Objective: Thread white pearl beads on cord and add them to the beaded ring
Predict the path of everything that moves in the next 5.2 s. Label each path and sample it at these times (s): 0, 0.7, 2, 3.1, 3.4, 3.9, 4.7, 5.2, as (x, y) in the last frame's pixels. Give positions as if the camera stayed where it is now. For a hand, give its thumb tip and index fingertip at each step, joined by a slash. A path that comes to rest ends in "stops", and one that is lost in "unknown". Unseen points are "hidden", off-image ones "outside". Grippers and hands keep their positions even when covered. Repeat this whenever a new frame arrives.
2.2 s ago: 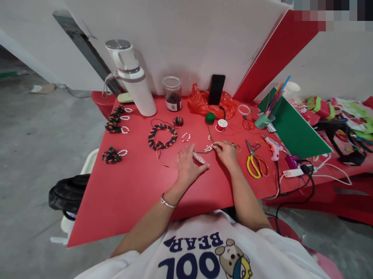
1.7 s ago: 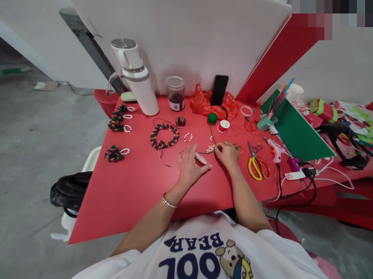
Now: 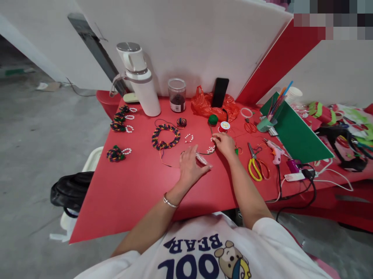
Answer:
right hand: (214, 138)/(212, 136) (198, 151)/(197, 151) (213, 140)/(211, 142) (214, 141)/(211, 141) (207, 145)/(207, 145) (198, 153)/(196, 153) (210, 149)/(209, 149) (207, 150)/(207, 151)

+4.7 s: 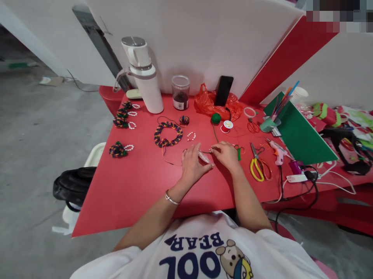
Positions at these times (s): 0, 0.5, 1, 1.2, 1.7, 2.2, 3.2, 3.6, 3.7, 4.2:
right hand: (213, 148)/(211, 148) (210, 149)/(209, 150) (199, 151)/(197, 151) (201, 150)/(198, 150) (213, 150)/(211, 151) (212, 151)/(211, 152) (214, 148)/(212, 148) (210, 148)/(208, 149) (208, 147)/(206, 149) (200, 152)/(198, 151)

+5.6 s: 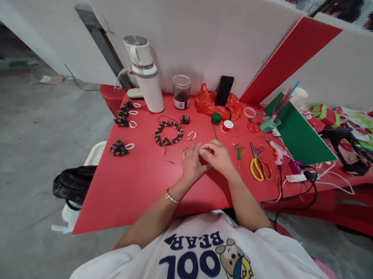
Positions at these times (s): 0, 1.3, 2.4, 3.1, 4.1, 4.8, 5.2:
right hand: (202, 150)/(200, 150) (200, 150)/(198, 151) (216, 144)/(214, 144) (202, 150)/(200, 151) (219, 144)/(216, 142) (201, 151)/(199, 150) (209, 146)/(206, 146)

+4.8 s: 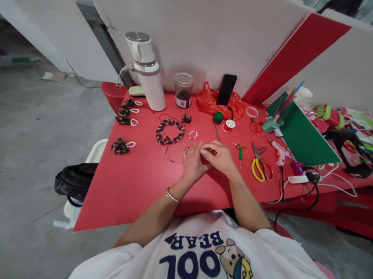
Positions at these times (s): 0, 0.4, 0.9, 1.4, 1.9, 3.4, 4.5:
right hand: (203, 150)/(200, 150) (211, 146)/(208, 145) (220, 147)/(218, 146) (212, 147)/(209, 147) (204, 150)/(202, 149) stops

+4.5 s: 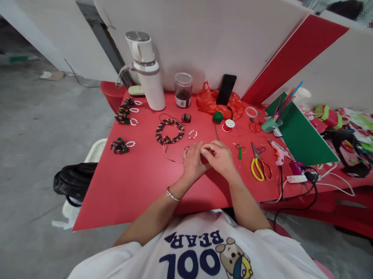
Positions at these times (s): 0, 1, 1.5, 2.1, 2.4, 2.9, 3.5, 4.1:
right hand: (203, 149)/(201, 150) (217, 148)/(216, 147) (218, 146)/(216, 146) (218, 148)/(217, 150) (208, 149)/(207, 149) (208, 148)/(206, 148) (219, 144)/(217, 142) (204, 149)/(201, 148)

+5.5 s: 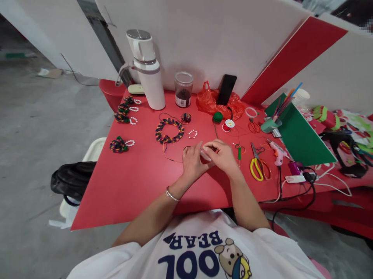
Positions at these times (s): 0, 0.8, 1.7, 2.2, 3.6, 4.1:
small clear bag of pearl beads: (206, 155) (206, 156) (206, 156) (205, 153) (214, 104) (214, 104)
dark green cord: (210, 150) (210, 150) (210, 150) (210, 150) (210, 150) (196, 146)
left hand: (212, 161)/(203, 142) (214, 162)/(203, 142) (211, 161)/(203, 142) (213, 160)/(198, 138) (199, 136)/(196, 129) (186, 142)/(188, 139)
right hand: (206, 147)/(203, 147) (217, 146)/(215, 145) (205, 149)/(202, 148) (211, 149)/(210, 151) (215, 119)/(212, 119) (202, 146)/(201, 146)

